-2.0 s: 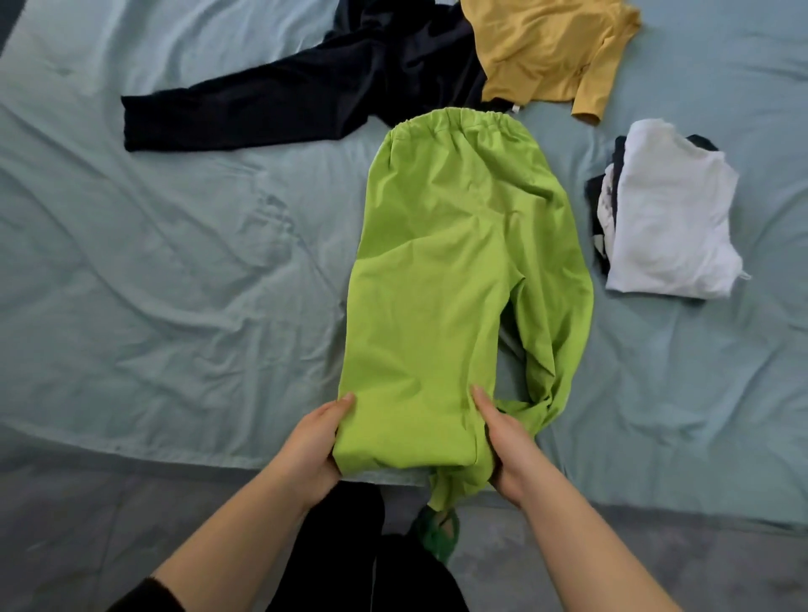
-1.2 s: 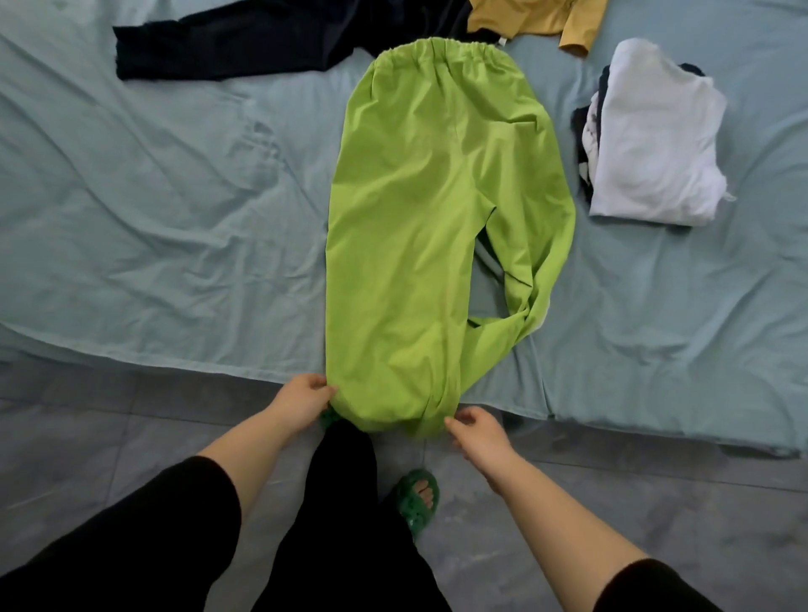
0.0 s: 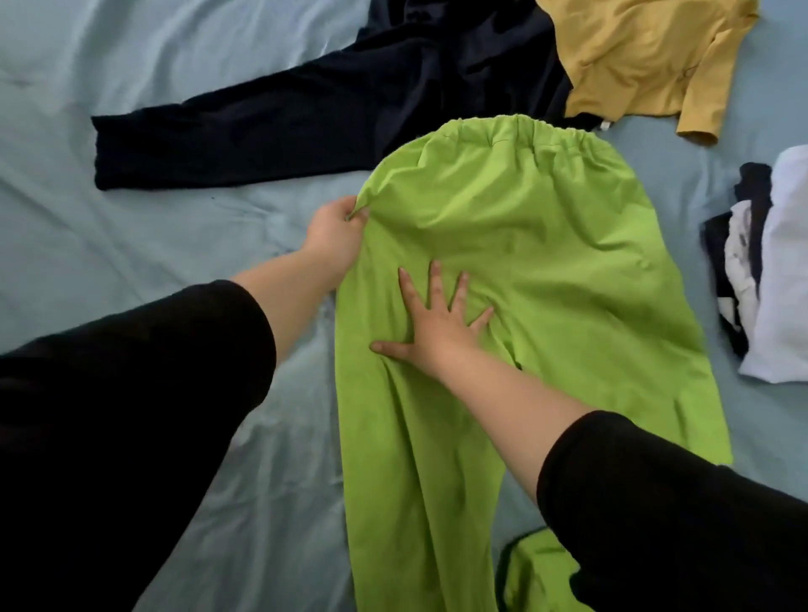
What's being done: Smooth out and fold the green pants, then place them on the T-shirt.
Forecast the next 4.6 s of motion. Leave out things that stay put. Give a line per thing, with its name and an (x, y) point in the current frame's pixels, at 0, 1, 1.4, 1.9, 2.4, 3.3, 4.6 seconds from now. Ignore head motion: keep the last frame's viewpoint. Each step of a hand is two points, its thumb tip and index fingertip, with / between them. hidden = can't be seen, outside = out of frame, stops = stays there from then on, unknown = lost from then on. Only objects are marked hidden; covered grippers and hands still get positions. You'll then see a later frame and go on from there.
green pants with white stripes: (518, 334) (506, 373) (518, 386) (535, 388) (530, 395) (534, 439) (550, 400)
left hand: (367, 212)/(377, 214) (352, 571)/(347, 577) (378, 598)/(335, 541) outside/(571, 560) outside/(536, 607) outside (349, 415)/(296, 383)
right hand: (373, 347)/(406, 268) (471, 603)/outside outside outside (693, 607)/(683, 602) outside/(737, 606) (449, 402)/(460, 347)

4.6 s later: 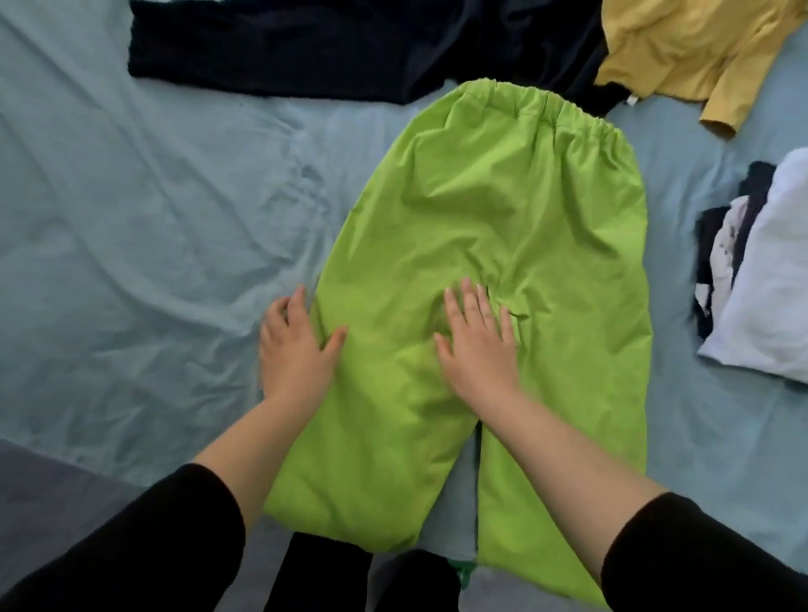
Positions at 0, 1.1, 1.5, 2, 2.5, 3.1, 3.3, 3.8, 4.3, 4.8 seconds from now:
green pants with white stripes: (524, 341) (564, 374) (571, 372) (571, 375) (546, 396) (554, 393) (573, 371) (549, 371) (584, 363) (542, 348)
left hand: (342, 328)/(298, 291) (547, 557)/(534, 543) (608, 584)/(602, 544) (510, 462)/(475, 451) (483, 479)/(464, 469) (582, 268)/(597, 272) (628, 238)/(630, 232) (529, 261)/(515, 269) (599, 186)/(598, 197) (534, 224)/(519, 219)
right hand: (433, 331)/(452, 284) (612, 443)/(616, 443) (630, 466)/(650, 485) (629, 470)/(633, 474) (602, 521)/(613, 492) (540, 286)/(549, 254) (605, 264)/(576, 263) (640, 296)/(641, 312) (727, 181)/(710, 191) (639, 252)/(634, 258)

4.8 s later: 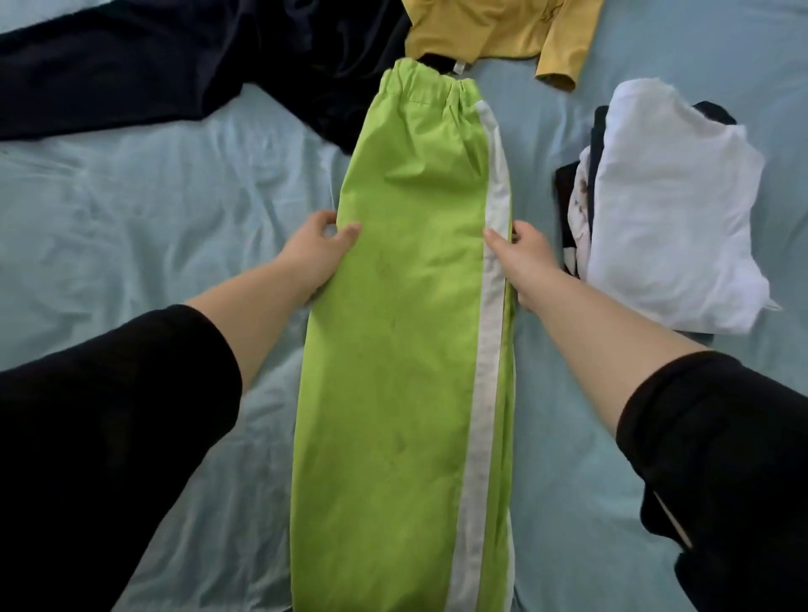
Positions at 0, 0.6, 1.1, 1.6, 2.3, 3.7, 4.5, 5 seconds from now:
green pants with white stripes: (407, 353) (408, 258) (396, 259) (397, 257) (408, 286) (424, 303) (416, 309) (413, 344)
left hand: (356, 221)/(349, 218) outside (378, 355)/(360, 291) (376, 419)/(354, 351) (361, 466)/(351, 472) (326, 394)/(357, 412) (341, 477)/(321, 500) (344, 455)/(339, 439)
right hand: (486, 228)/(488, 235) outside (418, 345)/(429, 292) (455, 407)/(481, 358) (481, 486)/(493, 513) (543, 396)/(512, 434) (483, 477)/(497, 512) (487, 444)/(486, 458)

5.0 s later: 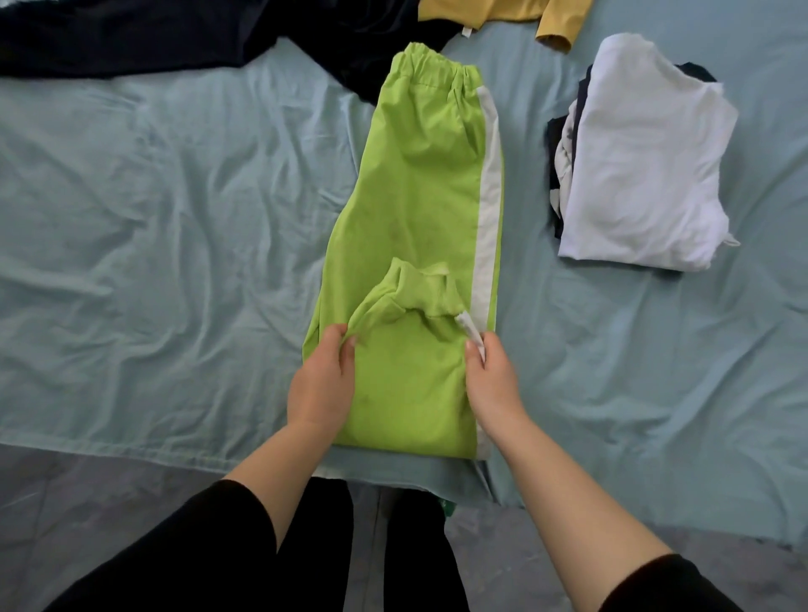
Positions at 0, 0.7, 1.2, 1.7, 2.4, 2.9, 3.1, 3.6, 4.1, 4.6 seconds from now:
green pants with white stripes: (410, 252) (412, 254) (413, 259) (410, 259) (410, 253) (419, 255) (421, 253) (421, 250) (399, 330) (400, 345)
left hand: (349, 338)/(345, 329) (410, 345)/(402, 295) (338, 308)/(324, 302) (331, 237)/(337, 242) (382, 325)/(378, 276) (457, 264)/(377, 219) (456, 267)/(379, 221) (459, 267)/(380, 220) (350, 355)/(370, 350) (353, 367)/(350, 371)
right hand: (468, 341)/(467, 352) (413, 328)/(426, 285) (403, 335)/(431, 289) (401, 336)/(430, 293) (412, 334)/(429, 287) (473, 188)/(502, 183) (453, 126)/(470, 146) (449, 107)/(453, 100) (461, 327)/(439, 292) (476, 412)/(432, 369)

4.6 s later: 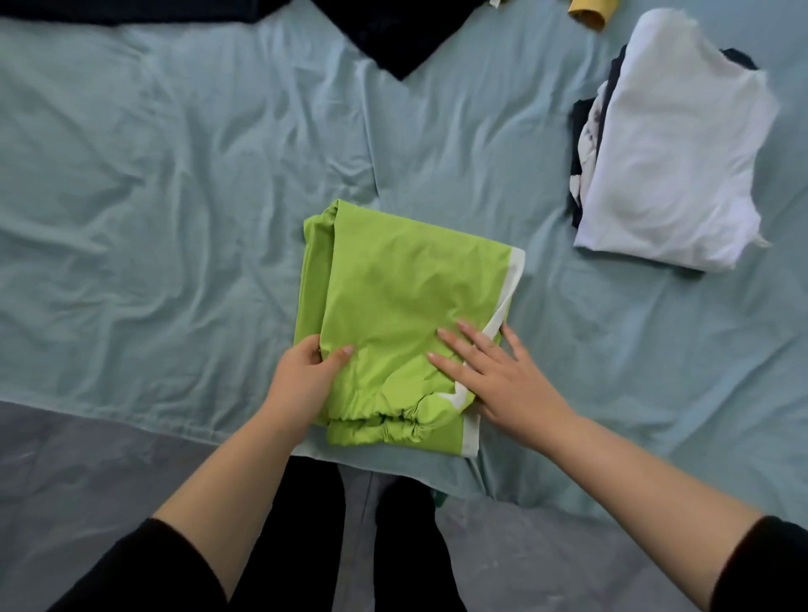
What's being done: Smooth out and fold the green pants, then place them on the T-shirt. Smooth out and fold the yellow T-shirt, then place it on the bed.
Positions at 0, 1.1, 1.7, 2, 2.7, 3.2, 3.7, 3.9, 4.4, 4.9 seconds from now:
green pants with white stripes: (401, 326) (406, 340) (419, 342) (455, 322) (623, 164) (601, 173) (656, 183) stops
yellow T-shirt: (592, 13) (592, 13) (592, 13) (592, 13) (592, 13) (592, 13) (592, 13) (592, 13) outside outside
left hand: (351, 344)/(347, 349) (390, 379)/(381, 303) (379, 342)/(360, 338) (432, 311)/(429, 309) (669, 125)/(616, 46) (661, 207)/(644, 127) (522, 75)/(424, 60) (529, 65)/(424, 64) unknown
right hand: (476, 401)/(434, 353) (449, 379)/(464, 327) (441, 370)/(447, 367) (507, 339)/(516, 346) (803, 133)/outside (654, 176)/(682, 144) (566, 59)/(560, 38) (539, 57)/(538, 13) (506, 14)/(502, 26) (478, 65)/(477, 86)

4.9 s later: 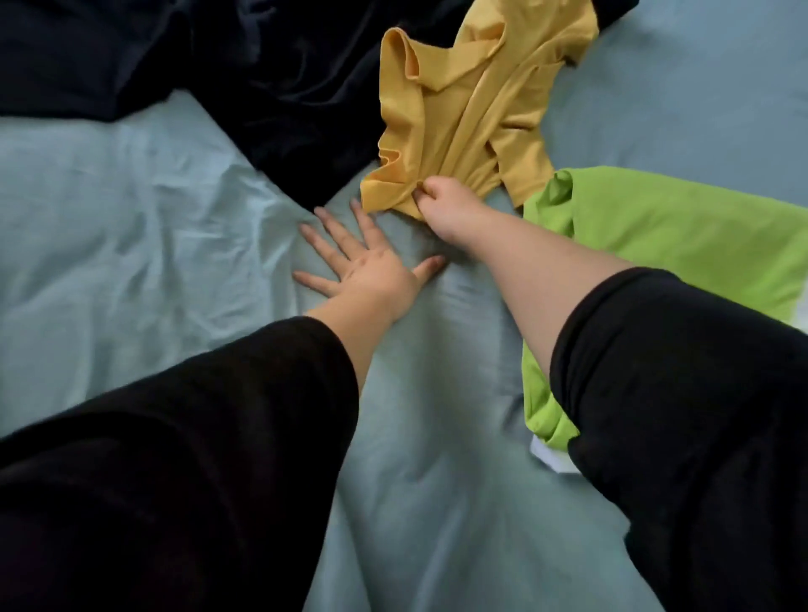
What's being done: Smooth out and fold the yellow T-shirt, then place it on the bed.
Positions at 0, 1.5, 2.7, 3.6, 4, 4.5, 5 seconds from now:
yellow T-shirt: (473, 107) (339, 582) (327, 559) (294, 485) (280, 437) (274, 441) (267, 450)
left hand: (450, 254)/(351, 204) (267, 412)/(252, 413) outside (127, 262)/(119, 262) (215, 333)/(170, 252) outside/(211, 506) outside
right hand: (415, 189)/(414, 211) (457, 490)/(457, 493) outside (454, 310)/(443, 309) (357, 323)/(372, 262) (354, 597)/(352, 508) outside

